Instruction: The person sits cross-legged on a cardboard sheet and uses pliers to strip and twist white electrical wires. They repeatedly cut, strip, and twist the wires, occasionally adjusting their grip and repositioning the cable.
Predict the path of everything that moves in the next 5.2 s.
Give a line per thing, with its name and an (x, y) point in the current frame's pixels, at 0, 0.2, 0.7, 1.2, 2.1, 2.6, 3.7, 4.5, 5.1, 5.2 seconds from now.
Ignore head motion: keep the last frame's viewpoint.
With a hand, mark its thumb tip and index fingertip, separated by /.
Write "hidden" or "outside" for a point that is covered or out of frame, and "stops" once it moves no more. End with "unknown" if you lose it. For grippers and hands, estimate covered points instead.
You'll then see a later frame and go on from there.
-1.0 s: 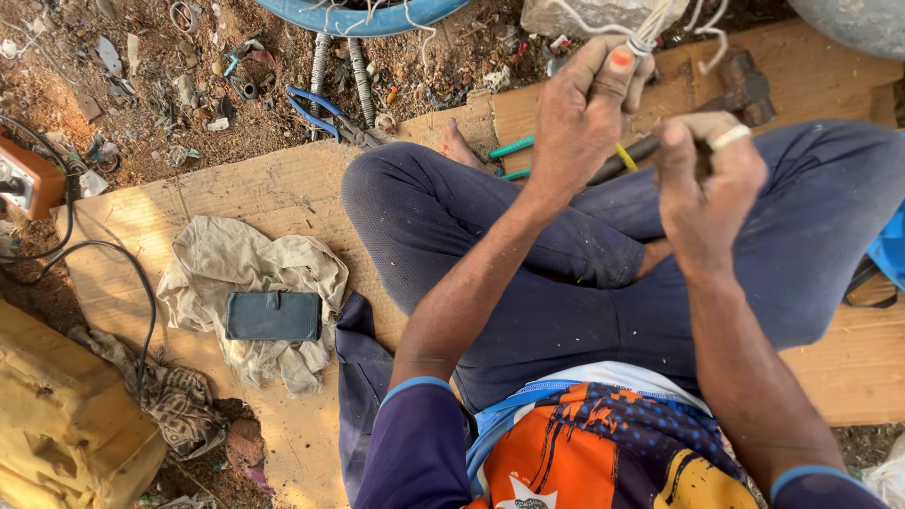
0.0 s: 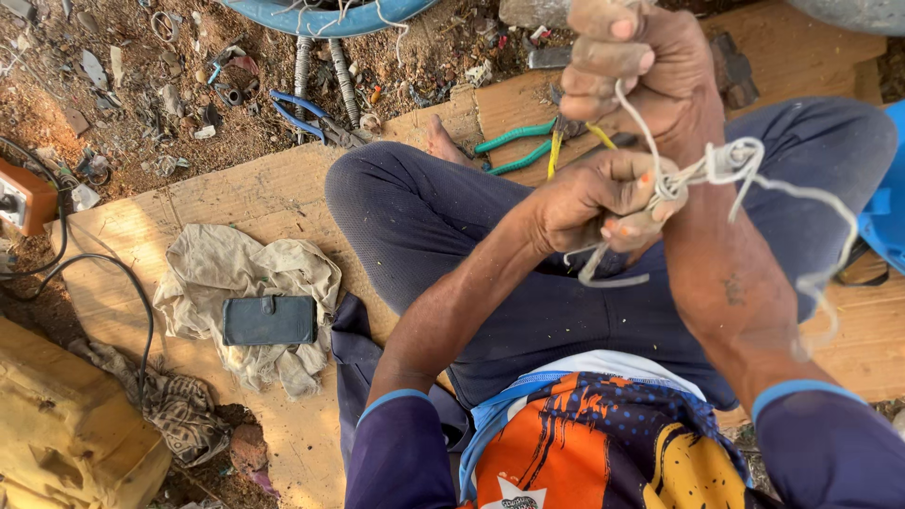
bundle of white wire: (679, 180) (678, 146) (623, 58) (646, 81) (658, 99) (633, 68) (700, 204) (638, 65) (617, 89) (611, 108)
left hand: (657, 175)/(666, 209) (652, 151)/(674, 182) (607, 82)/(611, 77) (615, 113)/(631, 108) (633, 110)/(659, 135) (614, 79)/(621, 72) (692, 190)/(695, 225) (623, 96)/(638, 85) (603, 107)/(625, 71) (600, 124)/(620, 85)
right hand: (632, 24)/(643, 48) outside/(612, 22) (605, 121)/(621, 82) (667, 78)/(667, 61) (643, 36)/(618, 41) (647, 113)/(664, 57) (641, 29)/(638, 74) (825, 40)/(803, 53) (739, 69)/(761, 67) (730, 86)/(750, 76)

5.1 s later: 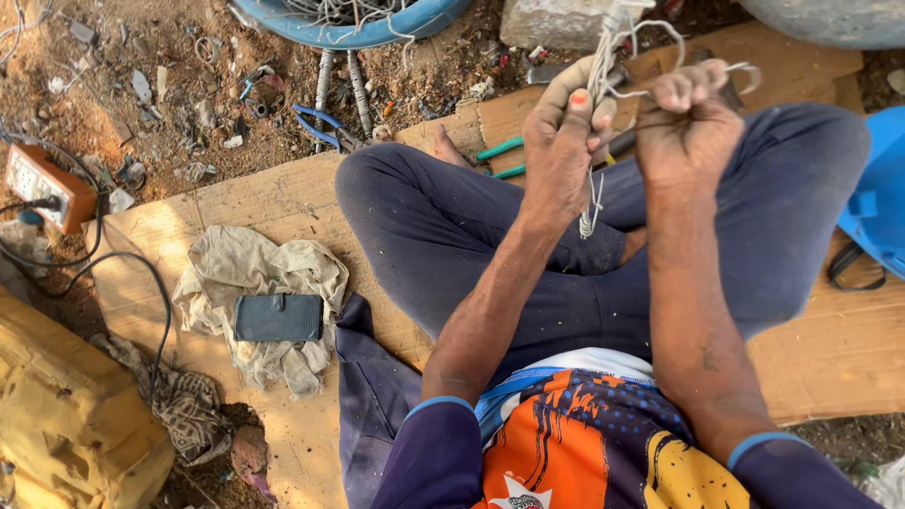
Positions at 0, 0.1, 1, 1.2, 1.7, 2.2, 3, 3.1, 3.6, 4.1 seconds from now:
bundle of white wire: (600, 82) (595, 98) (635, 126) (637, 126) (612, 128) (620, 141) (565, 75) (557, 54) (581, 50) (563, 49)
left hand: (585, 93)/(603, 62) (581, 105)/(599, 73) (611, 128)/(628, 113) (609, 129)/(625, 113) (596, 135)/(607, 130) (606, 149)/(614, 144) (563, 107)/(567, 71) (555, 83)/(558, 46) (569, 60)/(565, 57) (555, 73)/(570, 82)
right hand: (709, 66)/(727, 62) (703, 83)/(721, 72) (781, 211)/(755, 187) (745, 244)/(721, 223) (796, 195)/(753, 185) (834, 197)/(800, 178) (764, 88)/(753, 72) (778, 61)/(763, 52) (615, 108)/(617, 114) (572, 79)/(565, 90)

